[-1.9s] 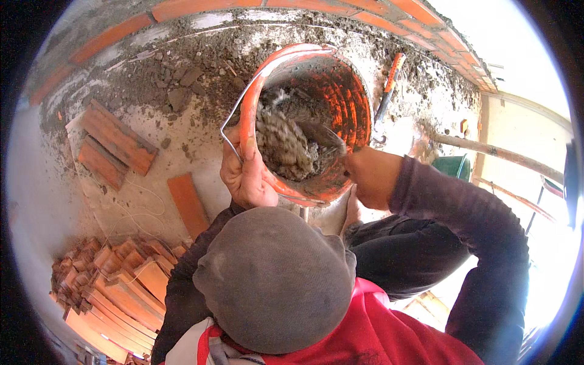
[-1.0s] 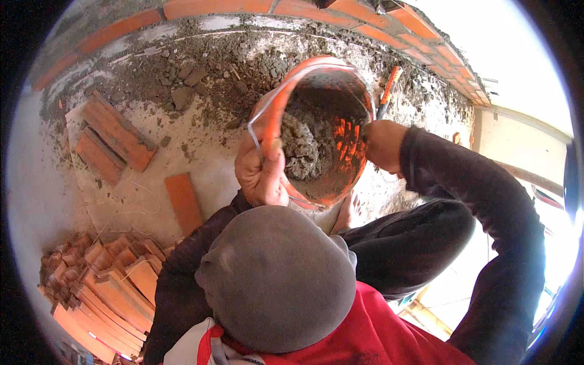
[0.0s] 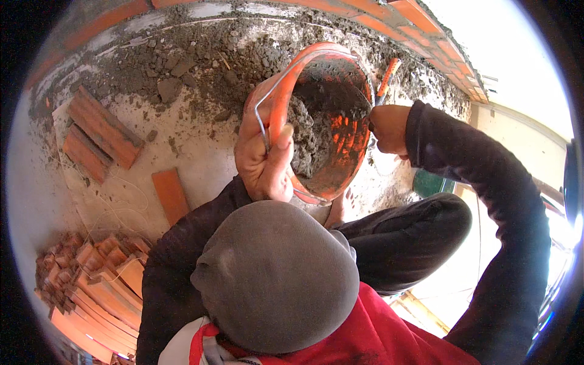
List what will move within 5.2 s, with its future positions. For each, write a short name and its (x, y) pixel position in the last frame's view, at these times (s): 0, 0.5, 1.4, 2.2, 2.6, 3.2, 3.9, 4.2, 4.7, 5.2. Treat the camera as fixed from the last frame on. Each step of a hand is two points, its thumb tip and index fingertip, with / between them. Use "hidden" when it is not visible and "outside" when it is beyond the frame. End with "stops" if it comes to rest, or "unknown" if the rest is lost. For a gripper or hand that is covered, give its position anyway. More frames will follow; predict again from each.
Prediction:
wooden-handled trowel: (363, 104) (347, 169) (377, 135) (357, 145) (352, 127) (358, 145) (356, 134) (361, 154) (352, 122) (318, 144)
left hand: (272, 140)/(275, 116) (266, 146)/(274, 125) (268, 133)/(267, 110) (261, 118)/(267, 98) (257, 99)/(272, 82) (255, 105)/(270, 91) (260, 104)/(272, 90) (261, 112)/(272, 97) (262, 106)/(273, 90) (263, 105)/(274, 92)
right hand: (386, 136)/(385, 135) (372, 199)/(366, 188) (411, 157)/(413, 164) (377, 142)/(385, 141) (379, 148)/(376, 144) (387, 150)/(387, 169) (383, 136)/(404, 148) (384, 144)/(406, 156) (373, 138)/(387, 155) (348, 141)/(366, 149)

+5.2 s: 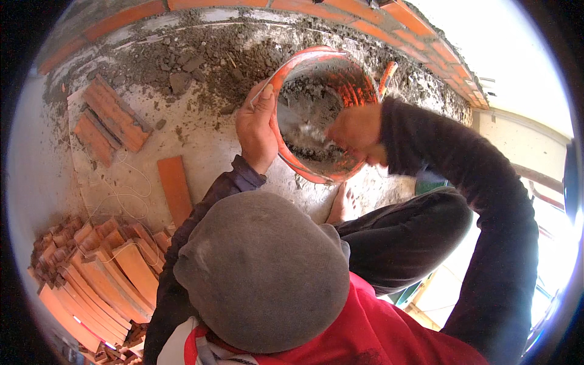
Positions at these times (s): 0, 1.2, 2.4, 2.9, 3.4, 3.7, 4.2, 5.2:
orange mortar bucket: (323, 114) (322, 110) (326, 117) (331, 116) (326, 117) (331, 117) (327, 117) (322, 102)
wooden-handled trowel: (318, 135) (329, 148) (365, 123) (372, 100) (347, 131) (351, 99) (353, 126) (342, 152)
left hand: (266, 93)/(277, 84) (271, 92)/(283, 77) (270, 100)/(282, 87) (275, 97)/(283, 86) (273, 96)/(285, 86) (275, 95)/(287, 85) (274, 99)/(284, 87) (277, 97)/(293, 85)
right hand: (346, 132)/(364, 141) (362, 150)/(356, 161) (398, 155)/(395, 150) (384, 147)/(382, 143) (362, 160)/(358, 156) (368, 140)/(371, 138) (369, 152)/(373, 152) (368, 163)/(358, 167)

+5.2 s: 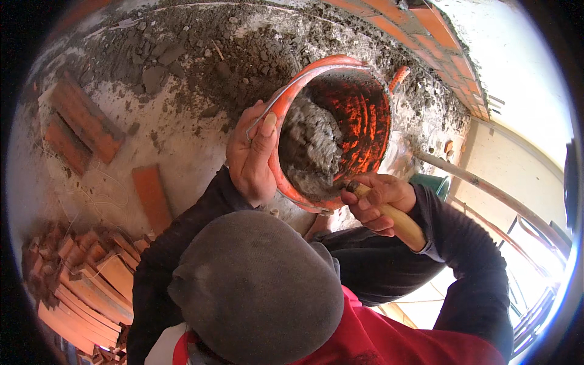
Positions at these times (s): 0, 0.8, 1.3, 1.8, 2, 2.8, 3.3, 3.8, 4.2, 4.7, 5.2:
orange mortar bucket: (327, 133) (336, 142) (331, 141) (323, 133) (325, 132) (319, 128) (322, 130) (324, 128) (328, 134) (325, 135) (332, 138)
wooden-handled trowel: (339, 182) (359, 141) (365, 148) (411, 191) (421, 196) (433, 187) (454, 180) (451, 178) (422, 180) (427, 194) (404, 183)
left hand: (270, 123)/(293, 101) (273, 116)/(289, 101) (265, 115)/(280, 96) (249, 111)/(264, 99) (243, 107)/(262, 100) (236, 104)/(256, 104) (237, 104)/(259, 105) (242, 107)/(259, 109) (251, 105)/(269, 108) (248, 111)/(266, 110) (255, 109)/(272, 113)
right hand: (366, 201)/(354, 200) (391, 179)/(384, 171) (410, 191)/(400, 180) (449, 212)/(443, 190) (473, 192)/(446, 181) (488, 188)/(450, 191) (498, 202)/(459, 188) (491, 201)/(449, 184) (469, 193)/(428, 173) (475, 208)/(436, 189) (470, 204)/(428, 183)

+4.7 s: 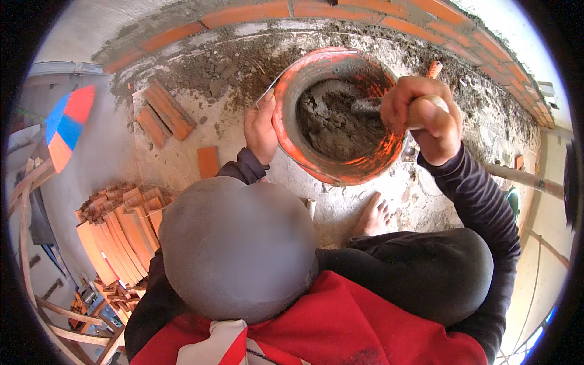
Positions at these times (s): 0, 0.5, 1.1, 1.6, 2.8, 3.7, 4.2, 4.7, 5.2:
orange mortar bucket: (339, 116) (345, 118) (344, 121) (343, 118) (340, 120) (345, 120) (345, 116) (357, 119) (404, 133)
wooden-handled trowel: (376, 106) (363, 110) (375, 112) (374, 116) (378, 119) (387, 135) (388, 94) (413, 97) (433, 150)
left hand: (272, 95)/(290, 98) (279, 95)/(297, 101) (280, 95)/(295, 94) (276, 96)/(292, 97) (275, 97)/(291, 100) (276, 96)/(292, 95) (271, 94)/(288, 92) (298, 87)/(318, 81) (383, 89)/(393, 77)
right hand: (443, 104)/(411, 116) (444, 109)/(410, 119) (439, 92)/(416, 116) (439, 93)/(413, 120) (492, 113)/(448, 124) (482, 124)/(440, 134) (479, 116)/(435, 117) (480, 154)/(446, 135) (443, 183)/(443, 184)

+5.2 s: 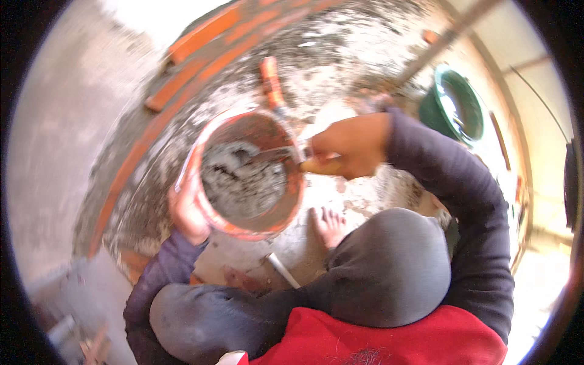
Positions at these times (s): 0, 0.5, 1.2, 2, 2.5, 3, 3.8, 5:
orange mortar bucket: (246, 174) (271, 166) (237, 177) (253, 171) (235, 180) (214, 186) (147, 224) (156, 217)
wooden-handled trowel: (288, 154) (295, 124) (276, 194) (281, 201) (274, 155) (258, 139) (172, 181) (264, 163)
left hand: (192, 173)/(200, 147) (227, 152)/(233, 131) (186, 158)/(196, 142) (193, 161)/(214, 158) (173, 182)/(198, 184) (165, 185)/(191, 187) (121, 240)/(131, 215) (126, 238)/(131, 219)
right hand: (324, 169)/(332, 165) (323, 165)/(317, 159) (311, 206)/(308, 200) (288, 198)/(304, 196) (307, 170)/(305, 162) (284, 158)/(297, 151) (198, 204)/(201, 193) (275, 157)/(258, 151)

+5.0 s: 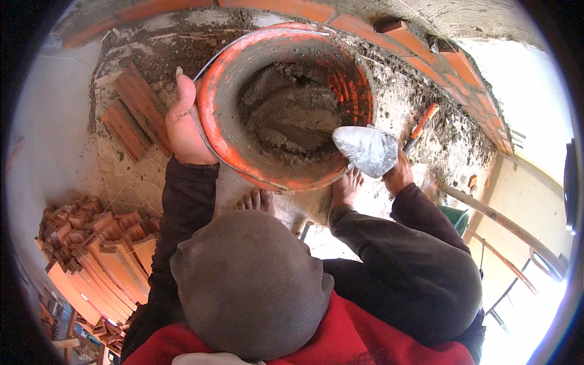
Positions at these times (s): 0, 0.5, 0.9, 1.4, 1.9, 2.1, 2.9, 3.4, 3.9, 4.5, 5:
orange mortar bucket: (285, 108) (286, 109) (306, 114) (318, 123) (325, 123) (317, 119) (333, 124) (345, 122) (333, 119) (338, 125) (315, 117)
wooden-handled trowel: (374, 155) (357, 141) (433, 146) (386, 105) (342, 162) (364, 139) (359, 159) (354, 149) (375, 142) (387, 135) (345, 161)
left hand: (180, 77)/(228, 62) (178, 80)/(231, 63) (212, 72)/(258, 60) (256, 67)/(297, 60) (265, 73)/(304, 63) (245, 77)/(281, 86) (276, 81)/(303, 72) (280, 87)/(317, 71) (261, 85)/(294, 75) (292, 88)/(313, 86) (216, 103)/(254, 80)
right hand: (386, 162)/(384, 147) (387, 169)/(395, 187) (452, 178)/(459, 189) (421, 155)/(430, 148) (375, 187)/(380, 188) (393, 170)/(396, 164) (392, 162)/(402, 165) (383, 167)/(394, 167) (396, 163)/(404, 156) (418, 147)/(428, 151) (386, 175)/(397, 181)

